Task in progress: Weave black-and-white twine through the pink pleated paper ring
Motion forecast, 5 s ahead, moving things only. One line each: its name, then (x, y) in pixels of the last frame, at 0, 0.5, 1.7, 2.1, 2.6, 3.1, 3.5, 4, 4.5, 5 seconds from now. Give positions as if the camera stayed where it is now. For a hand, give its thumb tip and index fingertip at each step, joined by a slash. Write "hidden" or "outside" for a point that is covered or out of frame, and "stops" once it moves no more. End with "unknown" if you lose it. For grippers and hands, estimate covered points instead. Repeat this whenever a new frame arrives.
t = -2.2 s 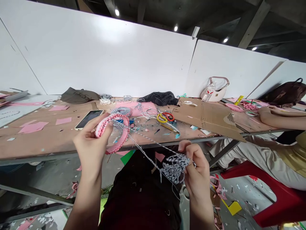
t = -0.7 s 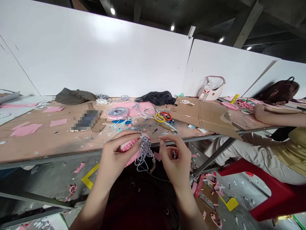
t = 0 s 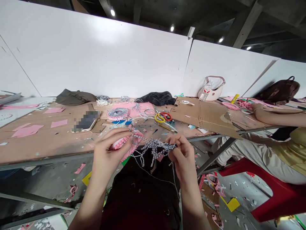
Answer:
pink pleated paper ring: (127, 144) (124, 142) (109, 138) (118, 137) (128, 139) (136, 155) (141, 152) (135, 144) (134, 143) (132, 144)
black-and-white twine bundle: (155, 151) (128, 153) (142, 150) (150, 147) (143, 150) (152, 159) (152, 158) (145, 150) (147, 149) (139, 151)
left hand: (134, 138)/(137, 136) (126, 133)/(128, 131) (99, 123)/(99, 120) (108, 123)/(106, 121) (125, 127)/(128, 125) (147, 147)/(151, 139) (149, 147)/(154, 146) (141, 141)/(145, 138) (140, 140)/(144, 138) (136, 138)/(139, 136)
right hand: (167, 147)/(169, 145) (137, 154)/(139, 148) (188, 174)/(186, 174) (195, 153)/(189, 155) (144, 154)/(143, 149) (153, 145)/(154, 145) (156, 140)/(156, 148) (152, 146)/(156, 139) (155, 148)/(152, 144) (144, 154)/(144, 150)

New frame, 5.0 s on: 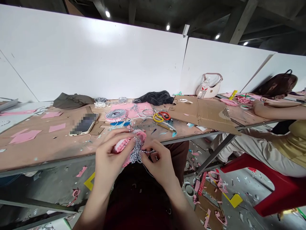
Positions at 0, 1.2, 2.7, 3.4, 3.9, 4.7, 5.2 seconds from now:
pink pleated paper ring: (129, 146) (119, 144) (130, 150) (134, 157) (131, 143) (129, 142) (127, 142)
black-and-white twine bundle: (137, 151) (150, 158) (149, 156) (147, 155) (146, 153) (162, 150) (116, 165)
left hand: (133, 139)/(136, 137) (123, 135)/(124, 134) (135, 145)/(140, 144) (144, 144)/(147, 142) (134, 142)/(138, 140) unknown
right hand: (142, 155)/(142, 151) (152, 151)/(155, 150) (157, 145)/(158, 142) (145, 147)/(150, 142) (156, 148)/(158, 146) (193, 151)/(187, 152) (167, 146)/(165, 148)

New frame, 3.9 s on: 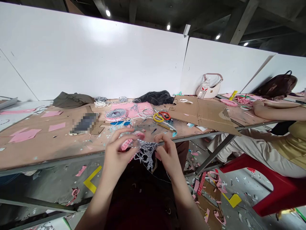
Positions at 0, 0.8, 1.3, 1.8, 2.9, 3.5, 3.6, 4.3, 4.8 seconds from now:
pink pleated paper ring: (131, 143) (129, 142) (128, 142) (141, 159) (130, 179) (134, 180) (135, 177) (139, 163) (133, 147)
black-and-white twine bundle: (146, 153) (162, 150) (117, 165) (143, 195) (127, 208) (132, 212) (135, 202) (145, 159) (152, 151)
right hand: (157, 148)/(158, 146) (193, 151)/(187, 152) (167, 146)/(166, 148) (148, 153)/(142, 149) (237, 131)/(233, 131) (149, 158)/(144, 159) (155, 148)/(153, 151) (147, 165)/(143, 150) (167, 158)/(177, 163)

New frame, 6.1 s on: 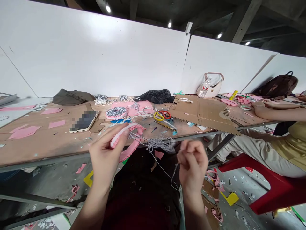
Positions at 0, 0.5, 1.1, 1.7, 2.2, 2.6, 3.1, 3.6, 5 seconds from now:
pink pleated paper ring: (127, 141) (132, 143) (138, 154) (132, 153) (120, 142) (121, 142) (131, 140) (120, 139) (131, 139)
black-and-white twine bundle: (159, 146) (142, 157) (150, 158) (157, 147) (158, 147) (162, 145) (141, 150) (151, 154) (141, 156)
left hand: (128, 131)/(128, 125) (131, 131)/(133, 125) (149, 150)/(153, 144) (134, 140)/(138, 140) (123, 133)/(124, 131) (120, 131)/(122, 129) (130, 129)/(134, 127) (118, 128)/(119, 124) (133, 130)/(134, 123)
right hand: (182, 148)/(187, 153) (137, 157)/(138, 152) (152, 145)/(150, 145) (171, 136)/(166, 140) (166, 147)/(167, 141) (173, 141)/(164, 144) (133, 159)/(141, 152) (156, 145)/(158, 143) (133, 155)/(134, 153)

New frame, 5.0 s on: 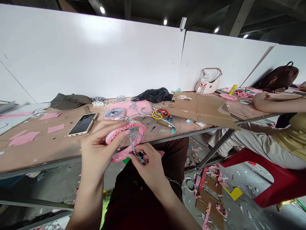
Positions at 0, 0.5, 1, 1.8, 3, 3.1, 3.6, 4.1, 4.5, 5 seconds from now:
pink pleated paper ring: (126, 140) (107, 136) (120, 133) (126, 128) (120, 133) stops
black-and-white twine bundle: (139, 156) (161, 144) (162, 150) (145, 151) (137, 146) (144, 151) (144, 154) (152, 153) (146, 161) (145, 147)
left hand: (128, 131)/(128, 124) (107, 123)/(102, 118) (117, 118)/(115, 118) (125, 114)/(123, 116) (127, 146)/(125, 144) (122, 144)/(125, 144) (143, 150)/(143, 149) (129, 151)/(128, 150) (143, 149)/(143, 151) (115, 142)/(115, 145)
right hand: (130, 156)/(132, 154) (191, 138)/(190, 141) (194, 139)/(194, 144) (146, 149)/(147, 152) (159, 136)/(160, 141) (161, 136)/(160, 141) (152, 143)/(151, 145) (157, 145)/(158, 149) (148, 153)/(152, 155) (173, 140)/(172, 145)

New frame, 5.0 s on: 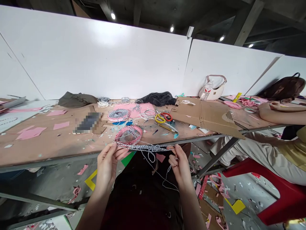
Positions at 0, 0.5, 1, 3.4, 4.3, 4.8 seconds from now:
pink pleated paper ring: (129, 135) (129, 135) (129, 135) (129, 135) (138, 137) (137, 151)
black-and-white twine bundle: (148, 149) (140, 160) (146, 157) (147, 161) (145, 158) (146, 193)
left hand: (119, 143)/(118, 145) (127, 141)/(124, 147) (148, 166)/(144, 156) unknown
right hand: (176, 145)/(174, 150) (145, 156)/(144, 154) (139, 155)/(147, 156) (179, 144)/(176, 144) (154, 126)/(149, 125) (145, 135)/(145, 135)

